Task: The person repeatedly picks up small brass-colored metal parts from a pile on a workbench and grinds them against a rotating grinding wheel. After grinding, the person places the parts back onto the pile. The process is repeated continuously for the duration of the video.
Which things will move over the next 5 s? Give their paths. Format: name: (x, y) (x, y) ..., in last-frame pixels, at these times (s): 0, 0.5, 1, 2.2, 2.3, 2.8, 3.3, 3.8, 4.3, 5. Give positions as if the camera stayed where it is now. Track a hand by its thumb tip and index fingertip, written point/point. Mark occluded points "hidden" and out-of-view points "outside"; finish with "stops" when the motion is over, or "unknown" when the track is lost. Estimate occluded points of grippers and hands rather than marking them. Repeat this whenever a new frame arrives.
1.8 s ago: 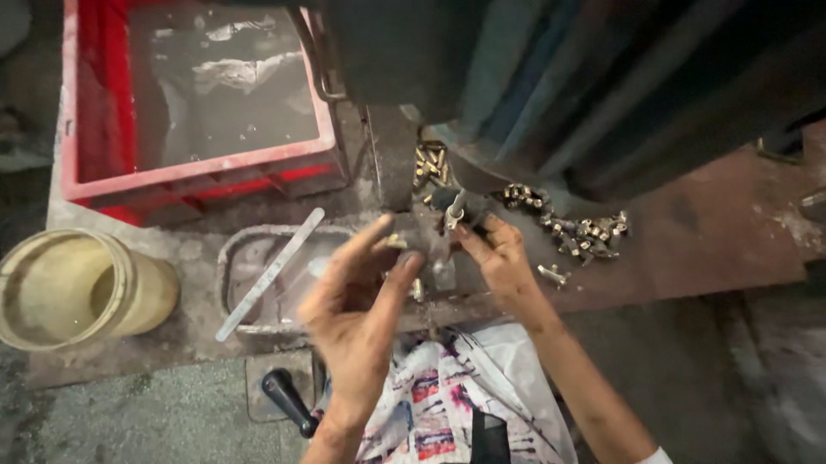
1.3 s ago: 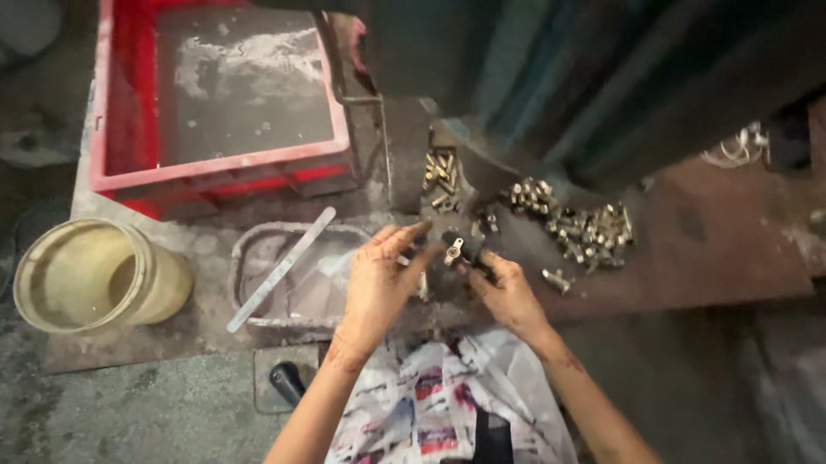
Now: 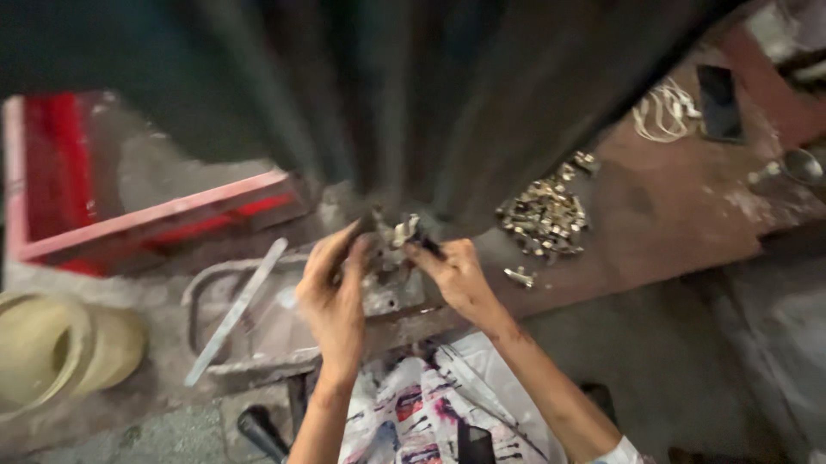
black holder block: (421, 237) (417, 227) (420, 215) (411, 228) (408, 222) (416, 231) (394, 221) (398, 227) (397, 235) (403, 232)
small brass fitting: (405, 232) (406, 233) (420, 217) (412, 234) (407, 229) (398, 239) (351, 248) (363, 250) (375, 259) (386, 251)
slim metal pin: hidden hidden hidden hidden hidden hidden (291, 315) (320, 329) (371, 322) (362, 306)
left hand: (386, 266)/(382, 248) (495, 220)/(508, 200) (466, 268)/(463, 253) (463, 179)/(465, 181) (465, 183)/(467, 183) (424, 366)/(429, 351) (300, 343)/(308, 324) (310, 341)/(315, 330) (382, 328)/(373, 320) (372, 322)/(359, 300)
right hand: (415, 260)/(408, 261) (410, 259)/(409, 239) (411, 236)/(413, 221) (408, 249)/(409, 238) (407, 248)/(407, 238) (403, 255)/(399, 254) (397, 245)/(385, 237) (401, 248)/(392, 241) (400, 254)/(390, 242) (400, 255)/(392, 247)

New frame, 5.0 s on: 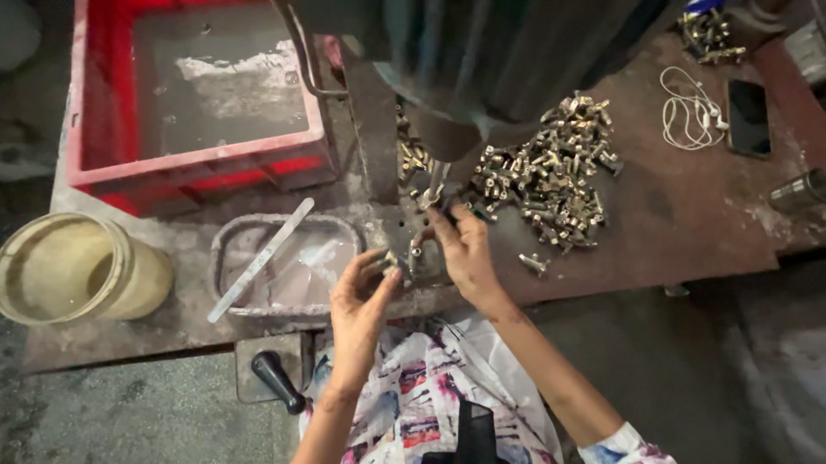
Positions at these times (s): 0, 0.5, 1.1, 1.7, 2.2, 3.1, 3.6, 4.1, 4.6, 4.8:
black holder block: (439, 195) (442, 198) (447, 238) (441, 243) (446, 201) (448, 194) (430, 186) (440, 190) (446, 187) (436, 188)
small brass fitting: (429, 198) (435, 205) (434, 235) hidden hidden hidden hidden hidden hidden hidden
small brass fitting: (414, 255) (414, 255) (420, 249) (425, 243) (429, 197) (430, 209) (415, 193) (442, 194) stops
slim metal pin: (391, 260) (384, 253) hidden hidden hidden hidden hidden (328, 263) (344, 275) (396, 268)
left hand: (399, 277)/(388, 255) (399, 264)/(384, 237) (412, 260)/(412, 243) (418, 265)/(414, 233) (450, 262)/(450, 247) (431, 276)/(453, 243) (478, 278)/(481, 254) (326, 290)/(339, 271) (344, 284)/(347, 275) (394, 278)/(390, 268)
right hand: (435, 215)/(426, 209) (439, 217)/(430, 207) (445, 270)/(445, 253) (439, 257)/(433, 234) (437, 218)/(435, 215) (445, 208)/(429, 201) (434, 207)/(421, 198) (438, 210)/(433, 207) (438, 212)/(428, 206) (437, 210)/(427, 202)

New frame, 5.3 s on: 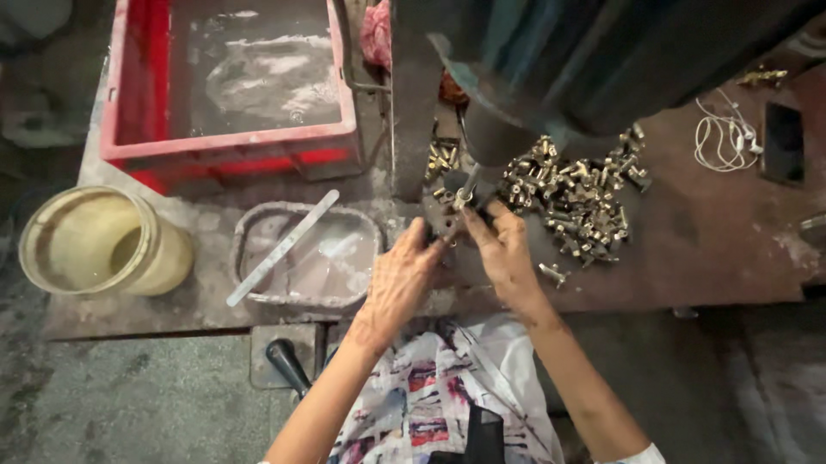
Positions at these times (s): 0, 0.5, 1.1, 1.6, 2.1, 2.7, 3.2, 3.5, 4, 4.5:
black holder block: (466, 191) (465, 197) (467, 199) (471, 240) (449, 245) (478, 207) (465, 193) (471, 185) (461, 190) (461, 189)
small brass fitting: (462, 197) (462, 205) (460, 207) (459, 242) hidden hidden hidden hidden hidden hidden
small brass fitting: (438, 253) (438, 253) (438, 253) (438, 253) (452, 229) (468, 201) (470, 200) (476, 191) (457, 190) (454, 186)
left hand: (438, 270)/(440, 244) (416, 255)/(429, 230) (417, 266)/(400, 235) (423, 263)/(432, 233) (385, 250)/(384, 224) (462, 268)/(472, 246) (493, 260)/(493, 237) (473, 275)/(484, 255) (503, 263)/(511, 243) (541, 230)/(555, 201)
right hand: (464, 218)/(457, 204) (462, 219)/(453, 209) (466, 225)/(457, 213) (466, 266)/(460, 252) (455, 266)/(451, 250) (464, 221)/(459, 209) (475, 218)/(460, 212) (479, 214)/(462, 205) (454, 207)/(457, 192) (451, 204)/(466, 191)

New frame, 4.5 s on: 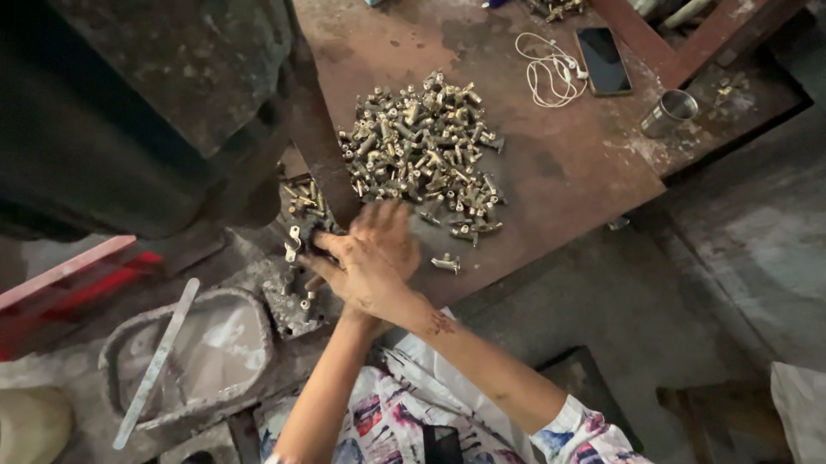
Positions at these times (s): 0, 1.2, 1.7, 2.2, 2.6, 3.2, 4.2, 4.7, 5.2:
black holder block: (311, 237) (308, 234) (311, 241) (302, 234) (290, 249) (292, 250) (320, 247) (339, 272) (319, 294)
small brass fitting: (293, 244) (287, 245) (274, 257) (219, 294) (192, 311) (204, 303) (270, 280) (293, 297) hidden
small brass fitting: (307, 303) (307, 303) (307, 303) (307, 303) (307, 303) (307, 303) (307, 303) (307, 303) (311, 275)
slim metal pin: hidden hidden hidden (209, 370) (234, 385) (282, 346) (227, 325) hidden hidden
left hand: (418, 234)/(418, 203) (441, 193)/(442, 190) (425, 270)/(417, 254) (219, 402)/(226, 372) (230, 394)/(237, 378) (291, 367)/(280, 354) (247, 346)/(217, 316) (275, 329)/(275, 293) (207, 349)/(193, 325)
right hand: (304, 259)/(320, 236) (307, 259)/(311, 250) (306, 262)/(311, 251) (304, 267)/(298, 263) (299, 273)/(291, 268) (299, 271)/(289, 265) (329, 273)/(321, 268) (345, 300)/(340, 285) (333, 319)/(313, 301)

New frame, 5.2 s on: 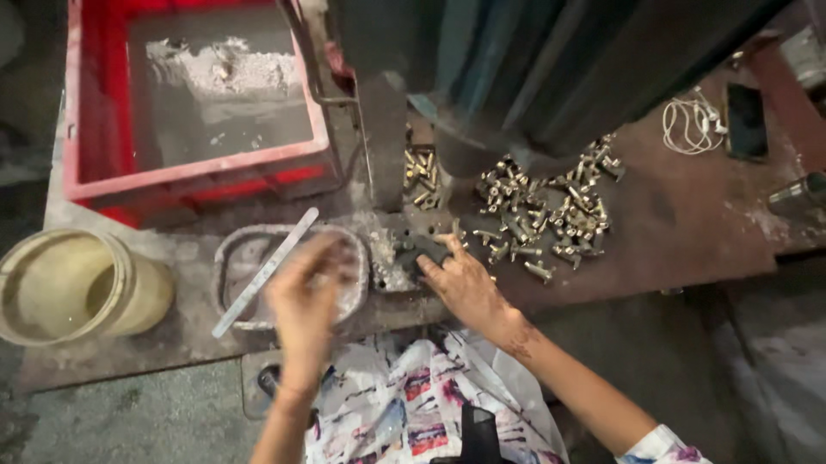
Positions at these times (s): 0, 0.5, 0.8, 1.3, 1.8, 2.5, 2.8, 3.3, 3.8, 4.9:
black holder block: (430, 250) (461, 213) (456, 204) (452, 198) (448, 194) (437, 200) (441, 201) (452, 195) (445, 203) (445, 203)
small brass fitting: (434, 234) (453, 203) (438, 199) (441, 203) (440, 201) (434, 207) (440, 206) (452, 200) (446, 207) (440, 209)
slim metal pin: hidden hidden hidden hidden hidden hidden hidden (327, 279) (338, 297) hidden
left hand: (351, 259)/(346, 234) (436, 227)/(437, 201) (478, 277)/(480, 250) (476, 296)/(480, 275) (422, 282)/(429, 255) (463, 283)/(463, 268) (452, 301)/(459, 276) (326, 302)/(337, 284) (336, 306)/(341, 293) (398, 271)/(406, 237)
right hand: (434, 278)/(423, 255) (450, 227)/(443, 220) (443, 226)/(443, 212) (461, 217)/(443, 212) (457, 219)/(439, 209) (446, 223)/(431, 208) (449, 222)/(438, 214) (450, 220)/(445, 219) (444, 223)/(434, 216) (443, 226)/(431, 216)

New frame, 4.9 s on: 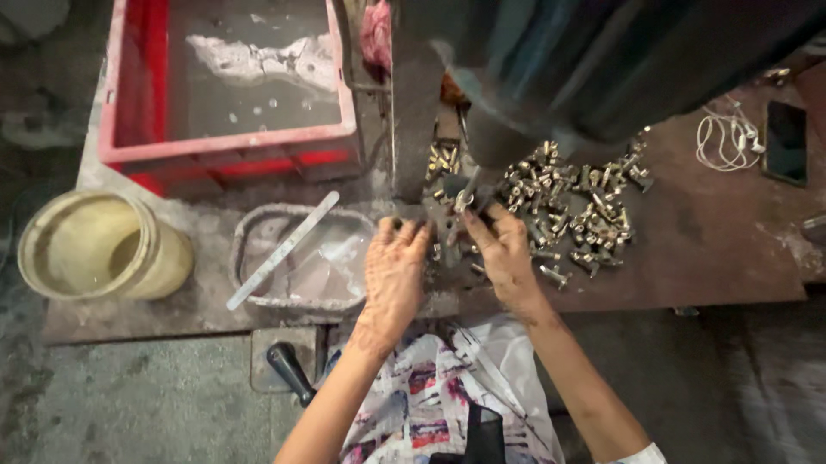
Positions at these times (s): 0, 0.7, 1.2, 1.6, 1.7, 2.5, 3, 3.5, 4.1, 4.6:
black holder block: (470, 193) (470, 195) (462, 242) (436, 245) (447, 240) (473, 197) (485, 183) (475, 183) (473, 179) (464, 187)
small brass fitting: (463, 200) (466, 201) (450, 233) hidden hidden hidden hidden hidden hidden hidden
small brass fitting: (435, 253) (435, 253) (435, 253) (435, 253) (435, 253) (465, 189) (486, 191) (484, 187) (482, 189) (471, 194)
left hand: (415, 258)/(426, 225) (428, 250)/(413, 219) (437, 256)/(433, 232) (332, 220)/(333, 202) (403, 250)/(400, 225) (516, 240)/(536, 218) (491, 294)/(498, 280) (456, 277)/(486, 246) (452, 267)/(475, 237) (490, 253)/(495, 240)
right hand: (465, 216)/(454, 206) (470, 222)/(462, 213) (465, 276)/(459, 260) (470, 270)/(445, 255) (458, 261)/(452, 231) (459, 210)/(463, 200) (486, 200)/(472, 197) (482, 204)/(466, 198) (482, 203)/(463, 191) (476, 211)/(459, 198)

